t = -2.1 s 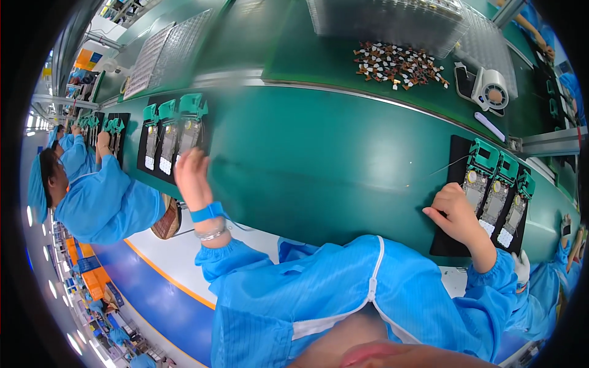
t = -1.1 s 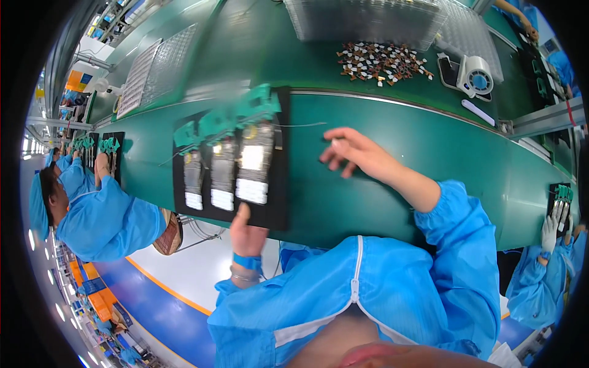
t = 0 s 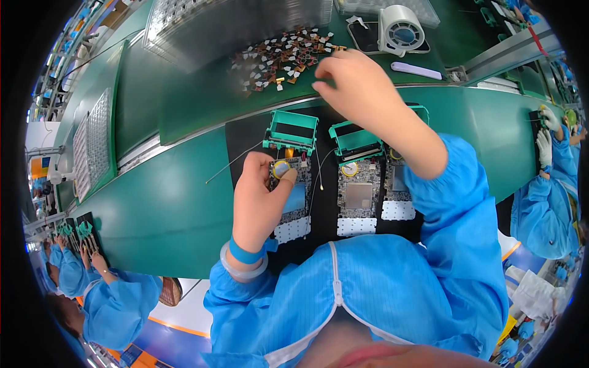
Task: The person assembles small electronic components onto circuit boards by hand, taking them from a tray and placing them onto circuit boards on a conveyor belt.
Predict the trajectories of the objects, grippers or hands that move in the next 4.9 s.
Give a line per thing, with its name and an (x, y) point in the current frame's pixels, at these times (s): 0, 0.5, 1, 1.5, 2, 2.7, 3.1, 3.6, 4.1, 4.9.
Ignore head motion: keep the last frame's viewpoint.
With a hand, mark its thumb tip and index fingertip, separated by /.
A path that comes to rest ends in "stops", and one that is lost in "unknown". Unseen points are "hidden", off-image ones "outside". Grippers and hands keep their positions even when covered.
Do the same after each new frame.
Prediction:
circuit board with green housing: (291, 178) (290, 159) (287, 164) (288, 166) (287, 168) (278, 168) (279, 167) (277, 168) (272, 162) (272, 162)
circuit board with green housing: (358, 179) (358, 179) (358, 179) (358, 179) (358, 179) (358, 179) (358, 179) (358, 179) (358, 179) (343, 165)
small flex cable component: hidden (296, 78) (289, 145) (288, 147) (288, 151) hidden hidden hidden hidden hidden
left hand: (294, 174)/(275, 166) (293, 162)/(281, 144) (292, 165)/(283, 149) (292, 166)/(283, 150) (288, 162)/(279, 155) (269, 153)/(256, 146) (267, 150)/(256, 148) (264, 149)/(257, 147) (350, 188)/(327, 175) (343, 168)/(329, 143)
right hand: (321, 83)/(325, 75) (301, 77)/(309, 73) (300, 145)/(290, 138) (301, 150)/(289, 142) (303, 157)/(285, 139) (290, 98)/(283, 88) (296, 90)/(299, 86) (499, 225)/(497, 220) (505, 227)/(503, 225) (496, 209)/(493, 209)

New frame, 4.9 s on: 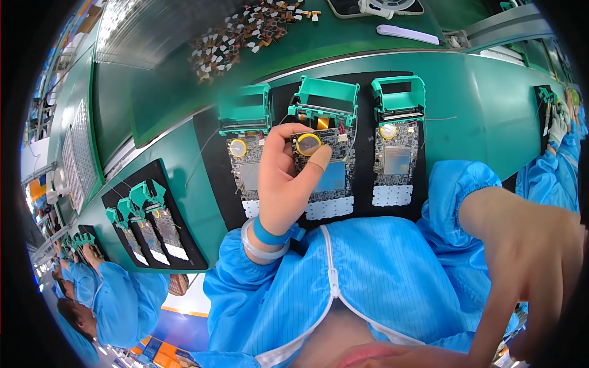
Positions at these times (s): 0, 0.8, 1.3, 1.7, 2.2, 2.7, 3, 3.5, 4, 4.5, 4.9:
circuit board with green housing: (324, 153) (316, 148) (315, 147) (316, 146) (316, 146) (313, 149) (312, 153) (318, 156) (315, 155) (316, 149) (316, 149)
small flex cable component: hidden (339, 118) (312, 126) (311, 127) (310, 128) (307, 130) (304, 133) hidden hidden hidden hidden
small flex cable component: hidden hidden hidden hidden hidden hidden hidden hidden hidden (395, 90) (405, 104)
left hand: (326, 154)/(308, 127) (318, 155)/(302, 127) (317, 151)/(300, 126) (318, 152)/(301, 125) (318, 152)/(302, 126) (313, 147)/(297, 128) (310, 146)/(296, 137) (306, 147)/(294, 131) (300, 151)/(295, 139) (393, 168)/(374, 137) (397, 152)/(384, 123)
right hand: (502, 228)/(499, 231) (389, 131)/(370, 134) (327, 123)/(311, 123) (325, 123)/(311, 121) (324, 125)/(311, 123) (332, 133)/(304, 125) (329, 141)/(299, 125) (296, 74)/(286, 61) (280, 52)/(276, 44) (405, 95)/(400, 83) (415, 105)/(411, 95)

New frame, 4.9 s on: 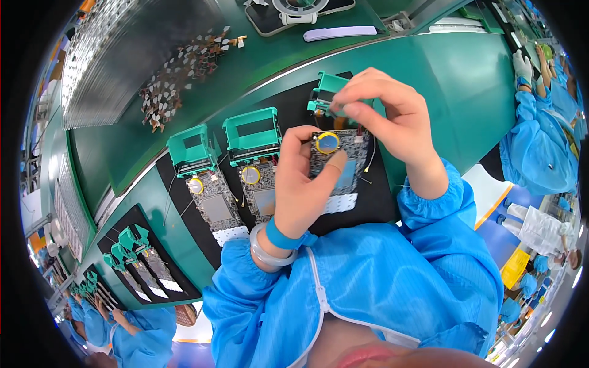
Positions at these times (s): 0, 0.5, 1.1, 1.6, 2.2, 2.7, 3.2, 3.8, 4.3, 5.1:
black foam tray mat: (271, 170) (271, 170) (271, 170) (271, 170) (249, 208) (377, 173) (354, 227) (354, 227) (354, 227) hidden
black foam tray mat: (143, 258) (143, 258) (143, 258) (143, 258) (143, 258) (143, 258) (163, 239) (172, 240) (181, 235) (195, 237)
circuit board with green housing: (208, 189) (208, 189) (208, 189) (208, 189) (206, 209) (373, 153) (419, 148) (419, 148) hidden hidden
circuit board with green housing: (260, 173) (260, 173) (260, 173) (260, 173) (251, 209) (420, 161) (474, 130) (474, 130) hidden hidden
circuit board with green housing: (338, 147) (331, 150) (329, 155) (304, 156) (259, 204) (440, 176) (482, 166) (482, 166) hidden hidden
circuit board with green housing: (127, 275) (127, 275) (127, 275) (127, 275) (127, 275) (127, 275) (138, 265) (145, 272) (151, 268) (139, 271)
circuit board with green housing: (141, 270) (141, 270) (141, 270) (141, 270) (141, 270) (141, 270) (164, 249) (172, 252) (181, 245) (202, 235)
circuit board with green housing: (154, 259) (154, 259) (154, 259) (154, 259) (154, 259) (154, 259) (182, 228) (191, 231) (201, 224) (216, 224)
small flex cable component: (338, 109) (337, 124) (337, 141) hidden hidden hidden hidden hidden hidden hidden
left hand: (344, 160)/(324, 133) (338, 156)/(321, 133) (337, 154)/(322, 141) (247, 186)/(228, 164) (172, 205)/(172, 211) (229, 217)/(217, 195) (133, 272)/(131, 277) (131, 276)/(132, 279) (133, 274)/(134, 276) (137, 271)/(127, 266)

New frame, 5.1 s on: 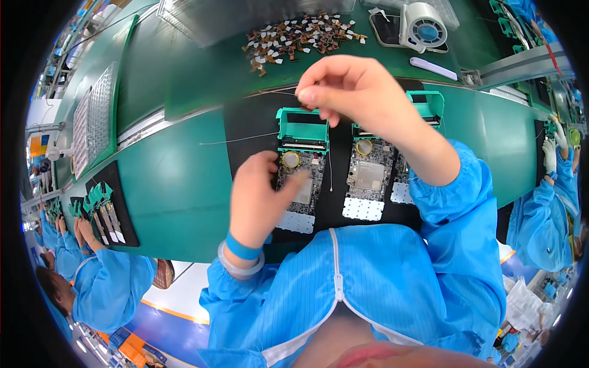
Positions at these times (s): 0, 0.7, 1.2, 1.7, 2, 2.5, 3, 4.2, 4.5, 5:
black foam tray mat: (327, 170) (351, 154) stops
circuit board with green housing: (300, 170) (310, 141) (319, 138) (326, 138) (330, 138) (332, 128) (328, 137) stops
circuit board with green housing: (370, 161) (395, 159) (395, 159) (395, 159) (395, 159) (395, 159) (395, 159) (384, 139) (387, 138) (391, 139)
circuit board with green housing: (414, 147) (440, 144) stops
small flex cable component: (300, 98) (312, 115) (321, 119) (329, 118) (333, 116) hidden hidden hidden hidden hidden
small flex cable component: hidden hidden hidden hidden hidden hidden (403, 105) (411, 116) stops
left hand: (289, 171)/(267, 161) (315, 140)/(303, 123) (322, 138)/(311, 123) (327, 131)/(315, 124) (331, 132)/(320, 123) (333, 123)/(319, 114) (404, 160)/(385, 142) (405, 134)/(396, 115) stops
right hand: (305, 95)/(300, 94) (324, 114)/(316, 107) (333, 122)/(324, 112) (339, 123)/(328, 112) (345, 123)/(334, 108) (386, 90)/(381, 78) (411, 104)/(413, 100) (419, 120)/(418, 111) (420, 120)/(418, 109) (420, 128)/(414, 109)

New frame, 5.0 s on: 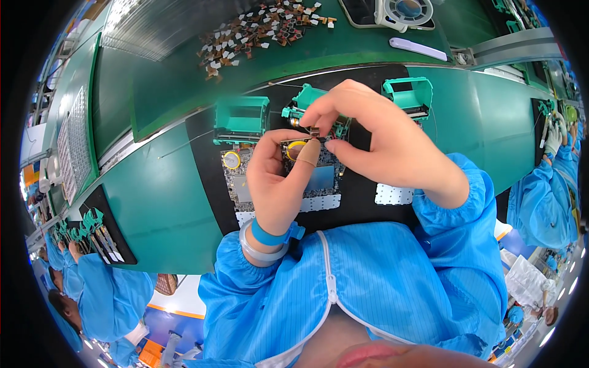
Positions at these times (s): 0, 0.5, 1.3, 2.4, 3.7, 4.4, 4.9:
black foam tray mat: (299, 156) (299, 156) (299, 156) (299, 156) (299, 156) (299, 156) (312, 159)
small flex cable component: hidden hidden (304, 39) (414, 124) (411, 130) hidden hidden
left hand: (318, 150)/(303, 132) (318, 149)/(303, 135) (369, 179)/(358, 152) (406, 147)/(398, 124) (407, 143)/(396, 124) (399, 144)/(388, 125) (121, 221)/(118, 219)
right hand: (337, 144)/(315, 125) (336, 141)/(318, 123) (318, 40)/(320, 33) (421, 126)/(422, 120) (420, 133)/(417, 117) (416, 123)/(416, 81) (413, 106)/(412, 73)

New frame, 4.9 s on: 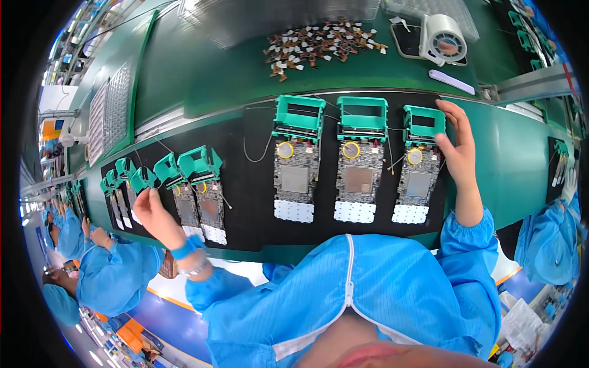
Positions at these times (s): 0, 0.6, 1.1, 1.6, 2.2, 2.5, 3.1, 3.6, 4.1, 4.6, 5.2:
black foam tray mat: (345, 168) (352, 167) (358, 168) (391, 175) (245, 188) (245, 188) (245, 188) hidden hidden hidden hidden
circuit board with green housing: (296, 159) (300, 159) (315, 162) (375, 162) (240, 160) (240, 160) hidden hidden hidden hidden hidden
circuit board with green housing: (359, 160) (361, 160) (377, 163) (404, 169) (248, 179) (248, 179) hidden hidden hidden hidden hidden
circuit board with green housing: (419, 166) (421, 166) (434, 168) (440, 181) (254, 198) (254, 198) hidden hidden hidden hidden hidden
circuit board with green housing: (150, 195) (149, 195) (151, 204) (142, 191) (134, 190) (130, 172) stops
small flex cable component: hidden hidden hidden hidden hidden (163, 96) (129, 160) (134, 163) (134, 162) (137, 163) hidden
left hand: (154, 190)/(150, 188) (148, 192)/(145, 201) (149, 196)/(146, 204) (155, 199)/(150, 190) (162, 191)/(154, 184) (151, 171)/(147, 157) (148, 172)/(144, 159) (148, 172)/(145, 160) (148, 173)/(144, 161) (145, 171)/(142, 162) (152, 167)/(147, 157)
right hand: (440, 133)/(442, 105) (446, 147)/(443, 135) (457, 150)/(457, 131) (459, 143)/(474, 125) (174, 95)/(173, 89) (166, 98)/(166, 94) (135, 159)/(127, 156) (140, 162)/(132, 159) (140, 162)/(132, 159) (148, 168)/(134, 159) (148, 111)/(143, 107)

